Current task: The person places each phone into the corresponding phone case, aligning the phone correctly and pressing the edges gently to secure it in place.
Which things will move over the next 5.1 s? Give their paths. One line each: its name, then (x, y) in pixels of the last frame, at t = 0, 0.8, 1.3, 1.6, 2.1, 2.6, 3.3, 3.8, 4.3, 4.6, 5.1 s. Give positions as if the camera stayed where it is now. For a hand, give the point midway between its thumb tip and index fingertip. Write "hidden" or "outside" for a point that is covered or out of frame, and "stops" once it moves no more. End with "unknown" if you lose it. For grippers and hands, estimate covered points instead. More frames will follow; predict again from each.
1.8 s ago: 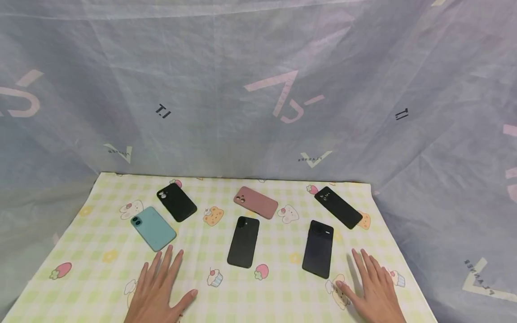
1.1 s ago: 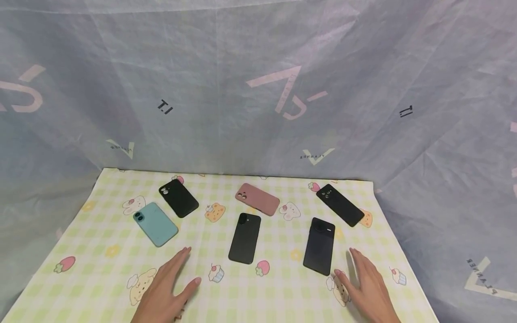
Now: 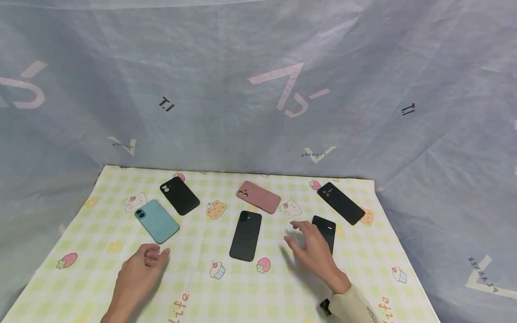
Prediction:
left hand: (163, 248) (142, 235) (140, 228) (142, 227) (145, 227) (149, 228) (153, 229) (158, 228) stops
right hand: (289, 231) (255, 216) (230, 206) (221, 202) (204, 200) (196, 205) (185, 206) (179, 206) (178, 200) stops

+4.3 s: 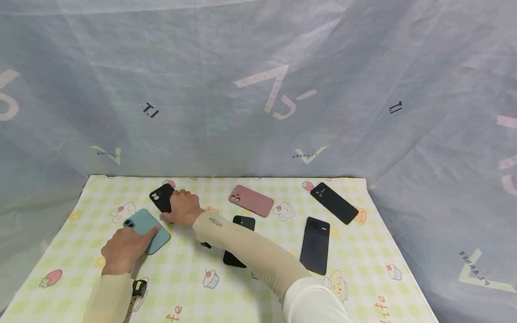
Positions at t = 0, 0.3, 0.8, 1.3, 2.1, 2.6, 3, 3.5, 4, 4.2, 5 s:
teal phone: (147, 231) (147, 230) (149, 229) (149, 227) (147, 236) (146, 243) (146, 250) (147, 258) (152, 262) (153, 262) (154, 257)
black phone case: (169, 203) (169, 203) (169, 203) (168, 204) (171, 209) (174, 216) (178, 221) (180, 229) (183, 234) (182, 235) (175, 248)
left hand: (148, 239) (148, 238) (151, 238) (150, 237) (141, 235) (135, 242) (137, 251) (138, 260) (141, 264) (143, 263) (149, 253)
right hand: (168, 207) (171, 206) (172, 207) (170, 207) (179, 207) (182, 210) (186, 214) (188, 223) (191, 230) (192, 233) (185, 248)

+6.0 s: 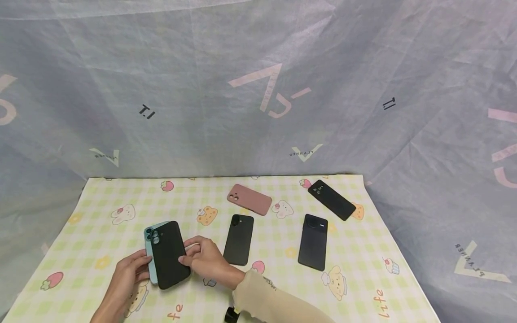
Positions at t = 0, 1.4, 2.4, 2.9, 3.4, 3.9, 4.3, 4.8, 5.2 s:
teal phone: (159, 254) (167, 255) (169, 257) (168, 254) (167, 253) (167, 253) (167, 253) (164, 260) (158, 269)
black phone case: (170, 255) (171, 256) (170, 257) (168, 254) (167, 253) (167, 253) (167, 253) (164, 260) (158, 269)
left hand: (151, 253) (153, 252) (163, 249) (160, 248) (159, 246) (161, 246) (160, 247) (146, 238) (142, 240)
right hand: (180, 254) (180, 256) (179, 256) (178, 255) (174, 260) (175, 259) (175, 259) (173, 264) (169, 271)

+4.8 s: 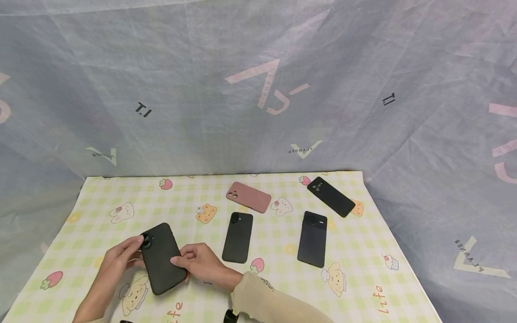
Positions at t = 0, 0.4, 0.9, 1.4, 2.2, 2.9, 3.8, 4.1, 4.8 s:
teal phone: (163, 258) (157, 268) (153, 259) (155, 253) (154, 258) stops
black phone case: (163, 258) (157, 268) (153, 259) (155, 253) (154, 258) stops
left hand: (145, 237) (141, 239) (131, 240) (125, 247) (127, 246) stops
right hand: (172, 263) (168, 270) (167, 257) (171, 247) stops

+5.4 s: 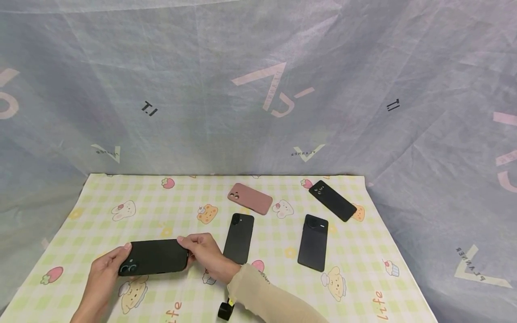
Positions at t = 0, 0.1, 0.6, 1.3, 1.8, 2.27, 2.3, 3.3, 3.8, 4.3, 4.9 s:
teal phone: (153, 257) (154, 258) (156, 254) (157, 253) (155, 251) (154, 248) stops
black phone case: (153, 257) (154, 258) (156, 254) (157, 253) (155, 251) (154, 248) stops
left hand: (130, 242) (131, 241) (132, 244) (133, 252) (129, 252) (131, 251) (132, 251) (130, 253) (131, 253) (127, 251) (130, 255)
right hand: (177, 245) (177, 245) (179, 242) (178, 241) (171, 248) (170, 256) stops

